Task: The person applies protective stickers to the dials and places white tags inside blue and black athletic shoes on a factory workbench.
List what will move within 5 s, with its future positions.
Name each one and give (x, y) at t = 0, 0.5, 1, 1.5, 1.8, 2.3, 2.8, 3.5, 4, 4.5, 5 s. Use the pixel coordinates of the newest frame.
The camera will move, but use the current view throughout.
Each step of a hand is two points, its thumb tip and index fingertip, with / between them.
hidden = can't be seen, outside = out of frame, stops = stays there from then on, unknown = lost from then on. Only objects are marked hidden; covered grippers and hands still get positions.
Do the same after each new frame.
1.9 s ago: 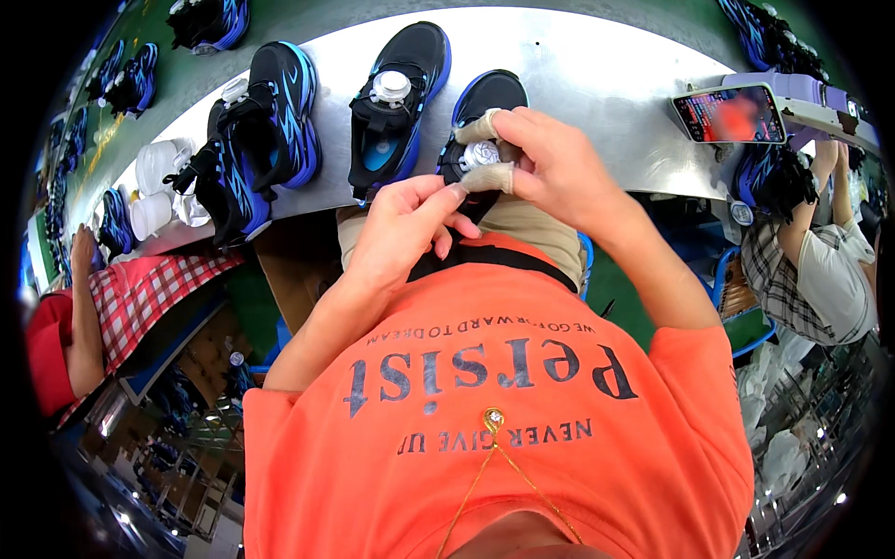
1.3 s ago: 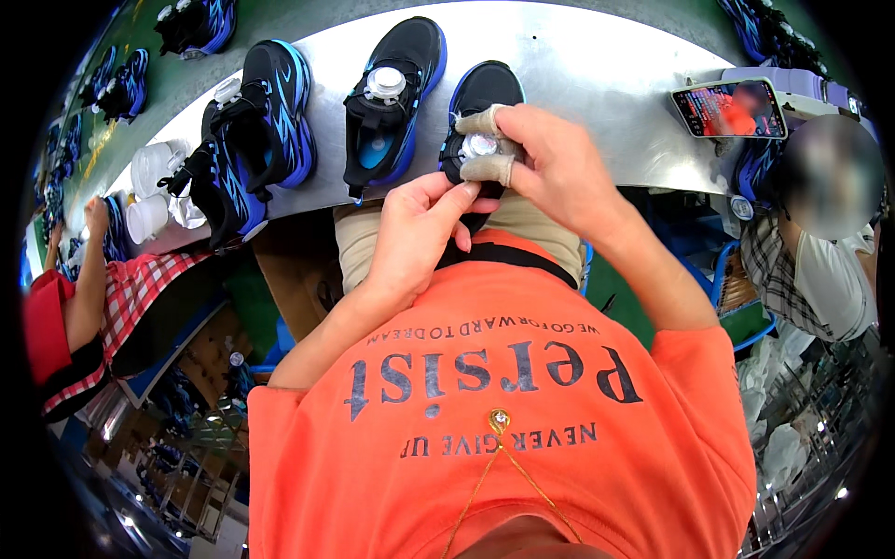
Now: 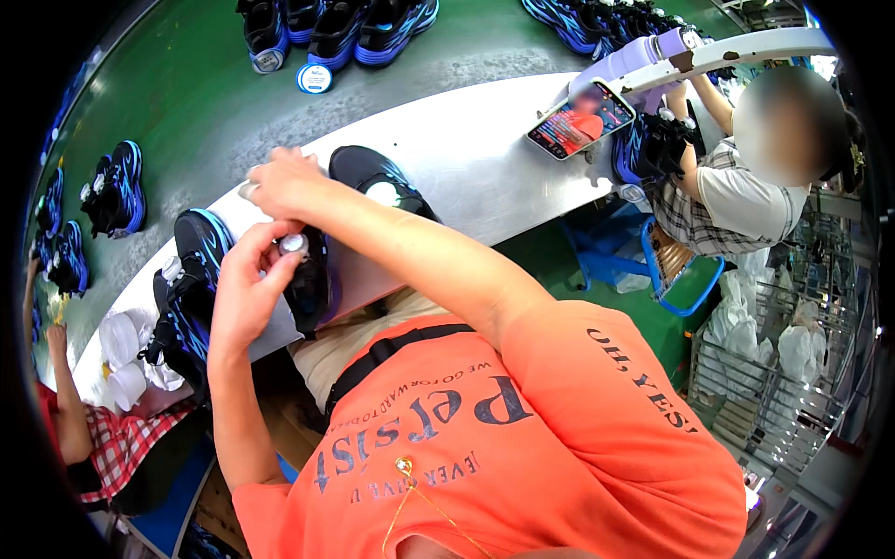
black and blue dial sneaker: (380, 186) (380, 186) (380, 186) (380, 186) (380, 186) (380, 186) (279, 151) (141, 142) stops
black and blue dial sneaker: (303, 266) (321, 252) (322, 258) (324, 270) (324, 271) (305, 263) (236, 222) (127, 184) stops
black and blue dial sneaker: (303, 17) (303, 17) (303, 17) (303, 17) (303, 17) (303, 17) (303, 17) (253, 35) (332, 217) (334, 234) (353, 236)
black and blue dial sneaker: (266, 28) (266, 28) (266, 28) (266, 28) (266, 28) (266, 28) (266, 28) (212, 52) (273, 208) stops
left hand: (299, 257)/(299, 234) (314, 257)/(314, 219) (321, 262)/(305, 224) (309, 282)/(311, 253) (316, 277)/(300, 249) (336, 353)/(320, 313) (243, 207)/(234, 198) (216, 81)/(221, 52) (262, 291)/(278, 260) (304, 258)/(298, 241) (309, 246)/(308, 238)
right hand: (242, 200)/(250, 184) (270, 179)/(270, 160) (269, 173)/(264, 158) (261, 178)/(259, 166) (259, 179)/(258, 167) (359, 100)/(356, 84) (326, 59)/(340, 39) (247, 62)/(253, 40) (353, 284)/(343, 269) (366, 229)/(302, 214) (360, 251)/(333, 238)

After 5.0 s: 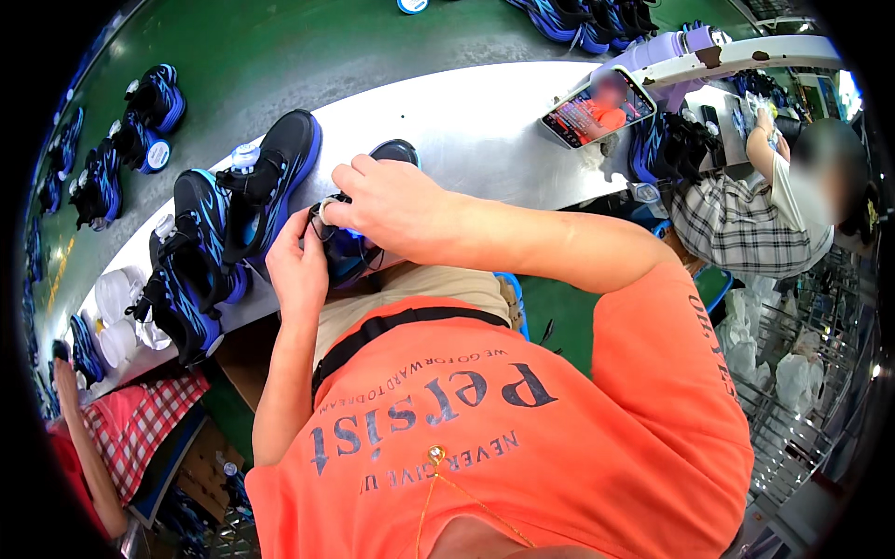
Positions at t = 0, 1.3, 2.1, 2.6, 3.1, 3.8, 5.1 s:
black and blue dial sneaker: (361, 217) (342, 232) (356, 239) (356, 239) (356, 239) (362, 221) (480, 238)
black and blue dial sneaker: (273, 182) (273, 182) (283, 217) (295, 220) (299, 214) (309, 207) (394, 230)
left hand: (312, 224)/(312, 215) (356, 247)/(365, 260) (251, 219)/(252, 214) (283, 243)/(288, 251) (289, 242)/(283, 249) (273, 228)/(260, 208) (361, 279)/(367, 191)
right hand: (367, 233)/(339, 217) (354, 230)/(353, 202) (282, 224)/(239, 193) (311, 238)/(265, 217) (285, 223)/(296, 195) (406, 191)/(416, 177) (524, 238)/(508, 208)

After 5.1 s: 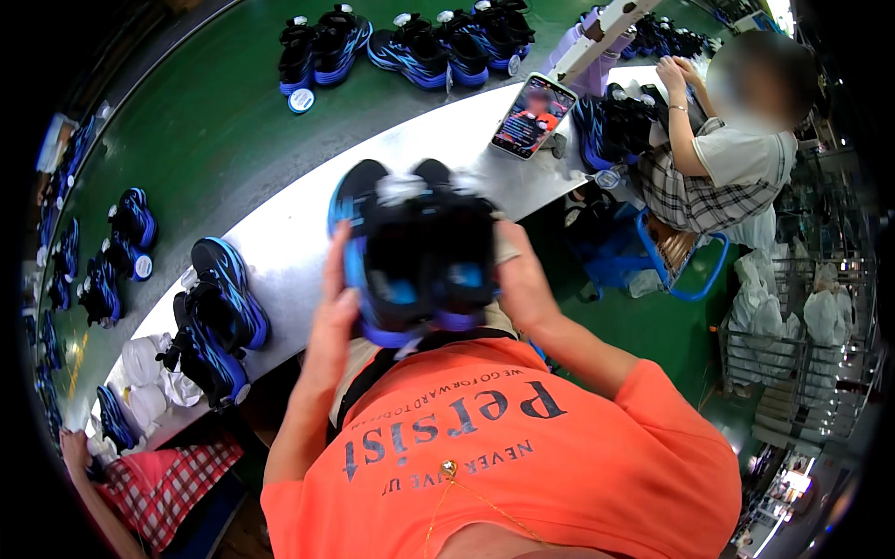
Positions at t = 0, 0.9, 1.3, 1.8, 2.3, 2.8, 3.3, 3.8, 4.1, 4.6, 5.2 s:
black and blue dial sneaker: (456, 249) (344, 251) (342, 248) (341, 246) (346, 245) (347, 250) (358, 264) stops
black and blue dial sneaker: (380, 252) (295, 273) (295, 273) (295, 273) (295, 273) (295, 273) (306, 287) (319, 295) stops
left hand: (357, 288)/(353, 224) (361, 298)/(367, 297) (363, 277)/(382, 279) (357, 279)/(382, 279) (359, 277)/(383, 279) (358, 281)/(384, 279) (306, 279)/(299, 261) (317, 305)/(313, 280) (321, 294)/(302, 266) (324, 304)/(317, 265) (318, 309)/(309, 281)
right hand: (493, 240)/(475, 220) (360, 260)/(341, 244) (360, 263)/(345, 242) (361, 261)/(342, 245) (367, 265)/(343, 245) (362, 262)/(346, 248) (280, 234)/(279, 214) (275, 255)/(268, 251) (280, 243)/(261, 241) stops

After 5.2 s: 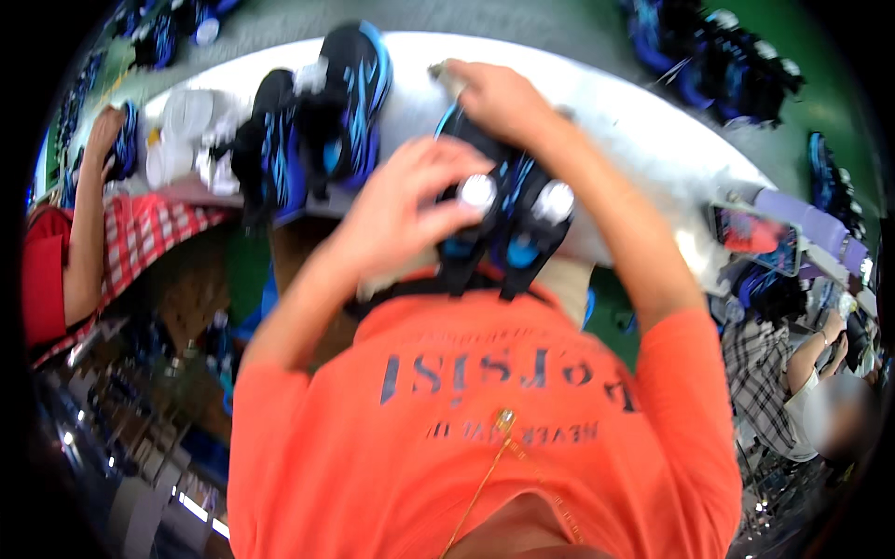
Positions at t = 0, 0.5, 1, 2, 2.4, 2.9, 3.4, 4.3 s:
black and blue dial sneaker: (538, 210) (538, 210) (538, 210) (538, 210) (552, 189) (543, 162) outside outside
black and blue dial sneaker: (473, 193) (463, 187) (468, 185) (479, 174) (483, 170) (469, 138) outside (175, 48)
black and blue dial sneaker: (706, 67) (706, 67) (706, 67) (706, 67) (706, 67) (706, 67) (661, 10) (556, 170)
black and blue dial sneaker: (660, 34) (660, 34) (660, 34) (660, 34) (660, 34) (660, 34) outside (503, 109)
left hand: (464, 219)/(478, 181) (443, 244)/(462, 247) (463, 225)/(483, 226) (457, 219)/(483, 226) (490, 266)/(507, 245) (505, 211)/(490, 214) outside (439, 163)/(447, 151)
right hand: (458, 88)/(440, 71) (474, 76)/(471, 60) (495, 208)/(466, 183) (585, 131)/(573, 122) (561, 230)/(545, 181) (575, 162)/(575, 119) (640, 29)/(660, 24) (522, 234)/(530, 213)

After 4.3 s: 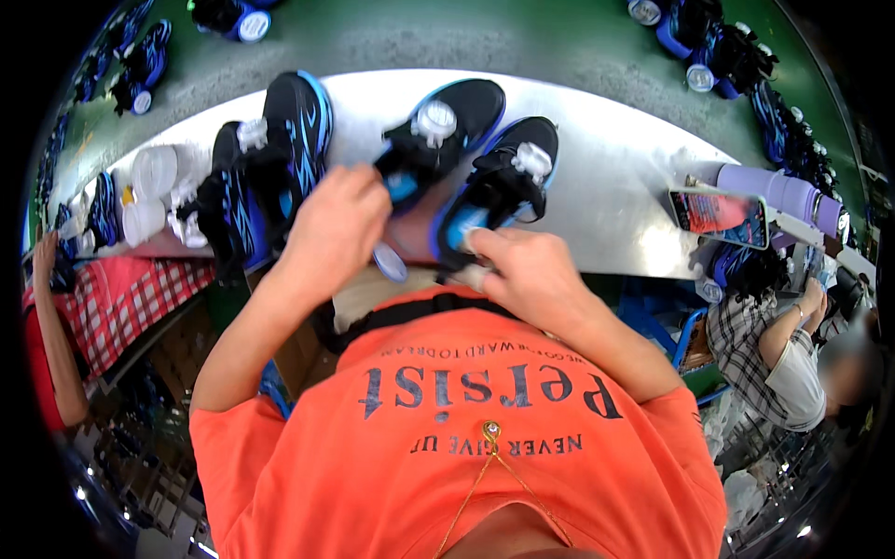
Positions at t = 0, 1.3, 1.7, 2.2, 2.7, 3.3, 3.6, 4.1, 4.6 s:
black and blue dial sneaker: (496, 193) (479, 213) (477, 214) (472, 243) (472, 243) (472, 243) (472, 243) (491, 235) (476, 222)
black and blue dial sneaker: (434, 140) (412, 143) (412, 143) (423, 135) (427, 170) (424, 167) (419, 167) (422, 173) (417, 166)
left hand: (380, 205)/(385, 192) (471, 228)/(464, 238) (475, 228)/(471, 239) (375, 143)/(371, 124) (389, 147)/(378, 155) (407, 199)/(393, 210) (403, 199)/(396, 209) (428, 184)/(441, 155) (466, 259)/(472, 267)
right hand: (472, 260)/(478, 237) (504, 213)/(493, 177) (491, 231)/(497, 197) (467, 140)/(413, 89) (458, 181)/(425, 147) (431, 184)/(426, 157) (424, 193)/(421, 155) (496, 256)/(481, 223) (484, 250)/(479, 214)

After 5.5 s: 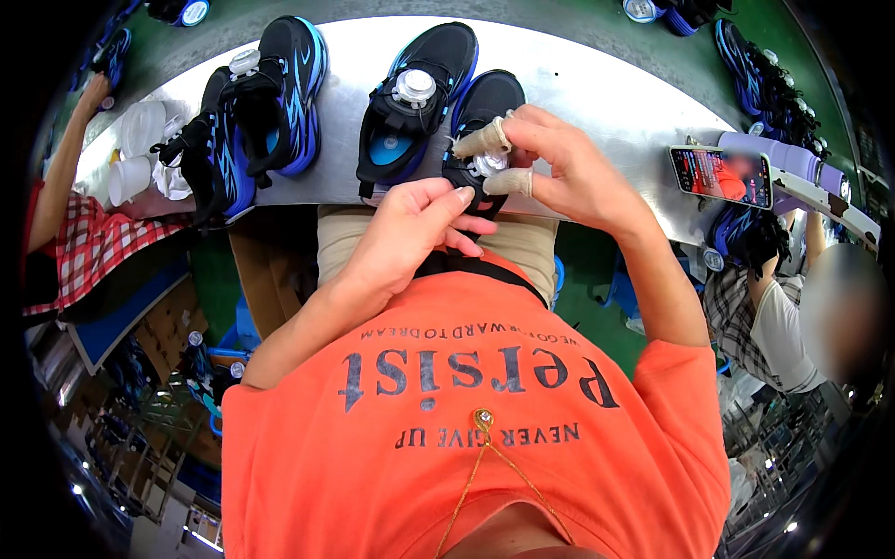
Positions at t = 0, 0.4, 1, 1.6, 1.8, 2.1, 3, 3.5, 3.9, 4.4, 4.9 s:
black and blue dial sneaker: (482, 151) (483, 144) (490, 145) (526, 159) stops
black and blue dial sneaker: (415, 105) (415, 105) (415, 105) (405, 106) (404, 110) (411, 111) (412, 111) (411, 110) (403, 100) (404, 93) (398, 93)
left hand: (463, 187)/(482, 202) (464, 186)/(484, 198) (402, 104)/(413, 122) (402, 100)/(409, 74) (398, 108)/(414, 72) (403, 107)/(428, 64) (410, 120)/(427, 92) (417, 124)/(417, 93) (348, 127)/(366, 124) (387, 128)/(408, 138) (389, 122)/(407, 135)
right hand: (487, 184)/(475, 143) (487, 172)/(488, 144) (500, 156)/(515, 128) (385, 35)/(389, 29) (386, 36)/(391, 27) (387, 40)/(388, 28) (401, 40)/(388, 22) (397, 44)/(383, 28) (420, 38)/(413, 25) (409, 117)/(396, 95) (417, 119)/(388, 72)

